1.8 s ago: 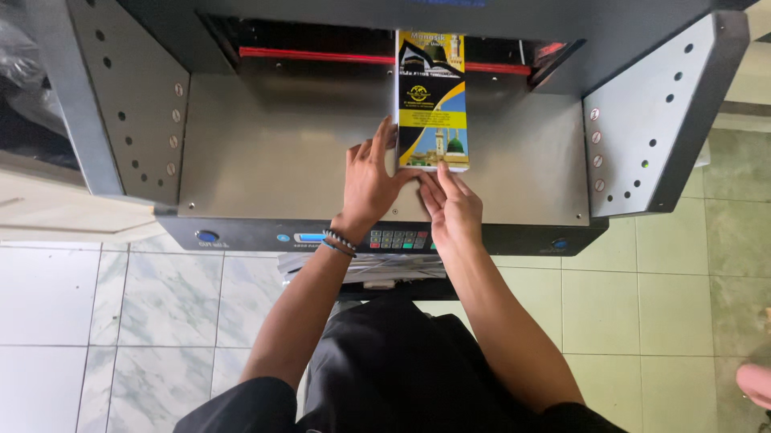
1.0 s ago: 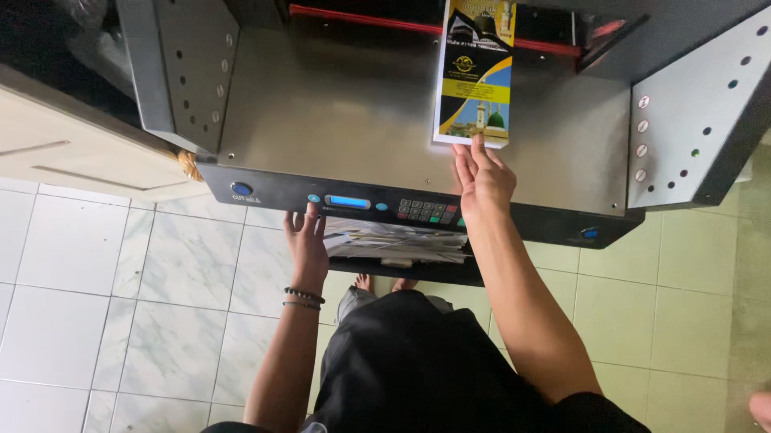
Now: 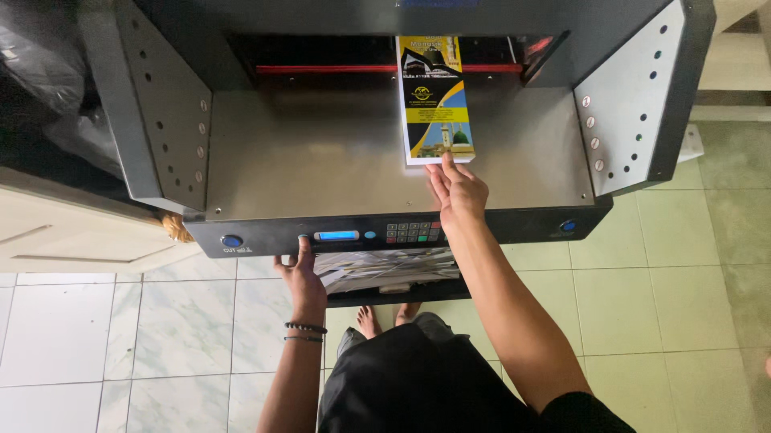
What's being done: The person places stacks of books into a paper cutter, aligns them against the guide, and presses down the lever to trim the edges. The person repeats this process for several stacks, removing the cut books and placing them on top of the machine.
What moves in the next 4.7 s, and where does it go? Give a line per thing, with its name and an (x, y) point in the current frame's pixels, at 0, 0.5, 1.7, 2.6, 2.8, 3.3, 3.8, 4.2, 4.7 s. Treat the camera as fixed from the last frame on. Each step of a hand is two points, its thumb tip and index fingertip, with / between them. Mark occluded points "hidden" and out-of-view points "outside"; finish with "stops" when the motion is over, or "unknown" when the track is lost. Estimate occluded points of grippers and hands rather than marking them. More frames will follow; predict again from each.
stack of yellow and black books with mosque cover: (434, 99) (431, 95) (432, 84) (432, 82) stops
left hand: (302, 232)/(277, 251) (299, 232)/(274, 253) (301, 237)/(282, 248) (384, 238)/(362, 243) (370, 236)/(355, 243) (371, 238)/(359, 248) (370, 239)/(359, 241) (370, 240)/(361, 250) (368, 241)/(360, 249)
right hand: (448, 151)/(448, 158) (446, 150)/(445, 156) (445, 134)/(444, 145) (444, 128)/(442, 139) stops

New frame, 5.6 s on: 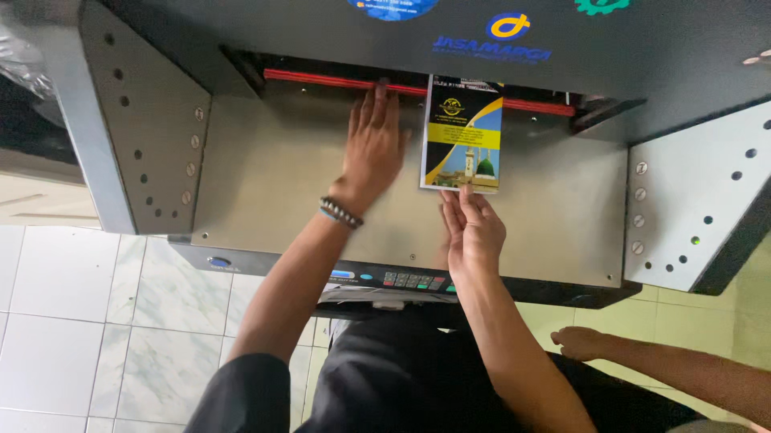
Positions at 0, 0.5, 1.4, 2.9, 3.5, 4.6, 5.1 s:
left hand: (404, 131)/(397, 95) (420, 113)/(417, 74) (420, 114)/(410, 88) (258, 268)/(268, 268) (264, 268)/(269, 276) (298, 273)/(279, 265) (301, 277)/(277, 266)

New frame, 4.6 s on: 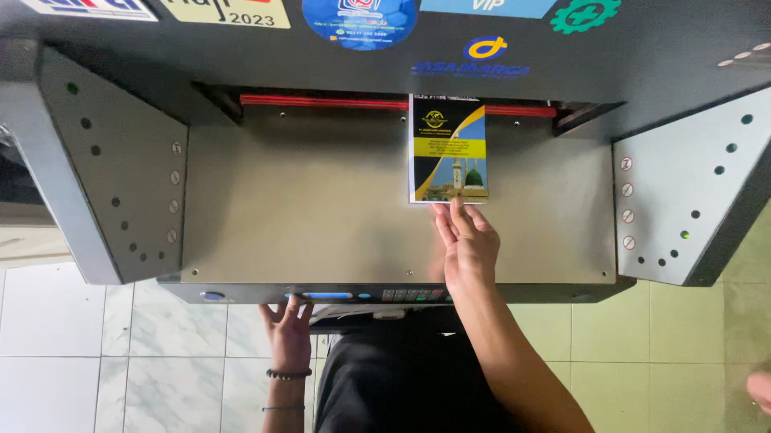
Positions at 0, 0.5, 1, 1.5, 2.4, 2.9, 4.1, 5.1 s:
left hand: (295, 299)/(276, 292) (299, 302)/(273, 293) (296, 302)/(274, 293) (290, 315)/(265, 308) (442, 205)/(406, 163) stops
right hand: (456, 203)/(457, 200) (457, 202)/(460, 202) (457, 202)/(463, 203) (457, 201)/(464, 203) (455, 198)/(455, 198) (475, 234)/(490, 208) (450, 212)/(476, 169) (451, 212)/(478, 167)

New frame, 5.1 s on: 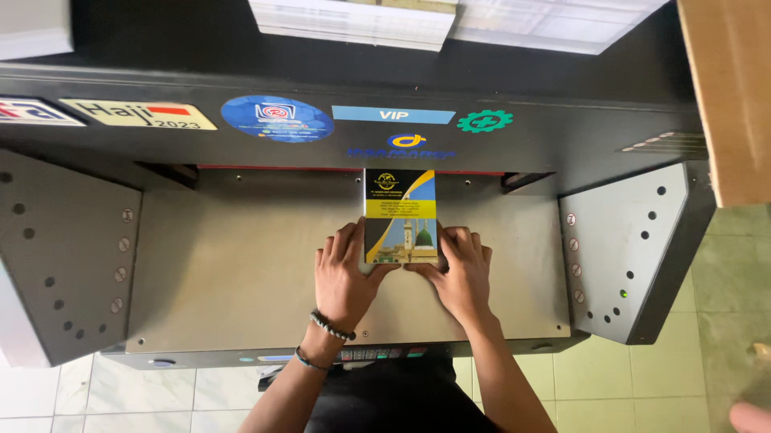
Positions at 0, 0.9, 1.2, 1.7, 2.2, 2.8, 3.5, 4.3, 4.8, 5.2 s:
left hand: (400, 264)/(362, 220) (400, 265)/(360, 221) (331, 313)/(315, 282) (164, 368)/(143, 352) (165, 362)/(141, 358) (166, 362)/(140, 355) (166, 366)/(143, 355) (163, 361)/(122, 357) (162, 355)/(126, 352) (138, 387)/(111, 386)
right hand: (407, 269)/(432, 224) (406, 266)/(432, 222) (438, 294)/(452, 254) (545, 349)/(569, 333) (545, 348)/(563, 335) (545, 349)/(565, 334) (545, 349)/(563, 334) (360, 364)/(376, 332) (400, 359)/(419, 321) (415, 353)/(424, 321)

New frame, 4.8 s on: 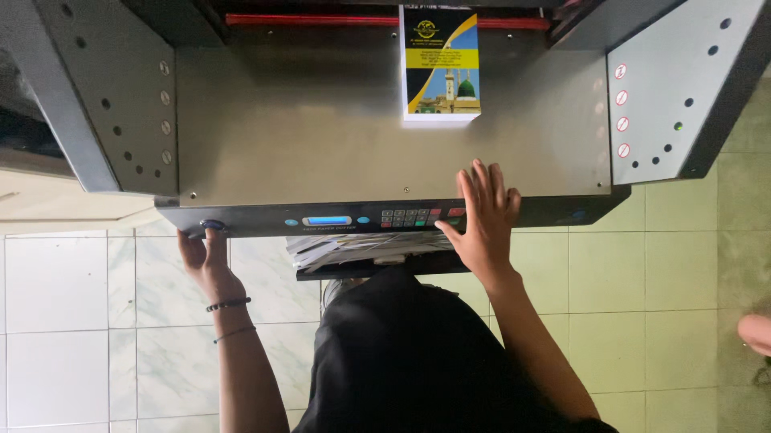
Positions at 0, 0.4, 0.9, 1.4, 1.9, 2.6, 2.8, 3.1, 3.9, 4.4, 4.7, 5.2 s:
left hand: (209, 221)/(176, 217) (194, 239)/(168, 240) (328, 235)/(342, 231) (325, 236)/(341, 230) (346, 236)/(362, 229) (432, 151)/(385, 92) (436, 144)/(383, 80) (439, 130)/(400, 86) stops
right hand: (437, 221)/(460, 172) (453, 211)/(464, 172) (453, 213)/(464, 176) (454, 212)/(465, 174) (451, 213)/(463, 176) (328, 236)/(316, 191) (294, 233)/(281, 180) (298, 221)/(284, 171) (303, 217)/(285, 171) (302, 219)/(283, 172) (301, 221)/(284, 173) (289, 220)/(284, 168)

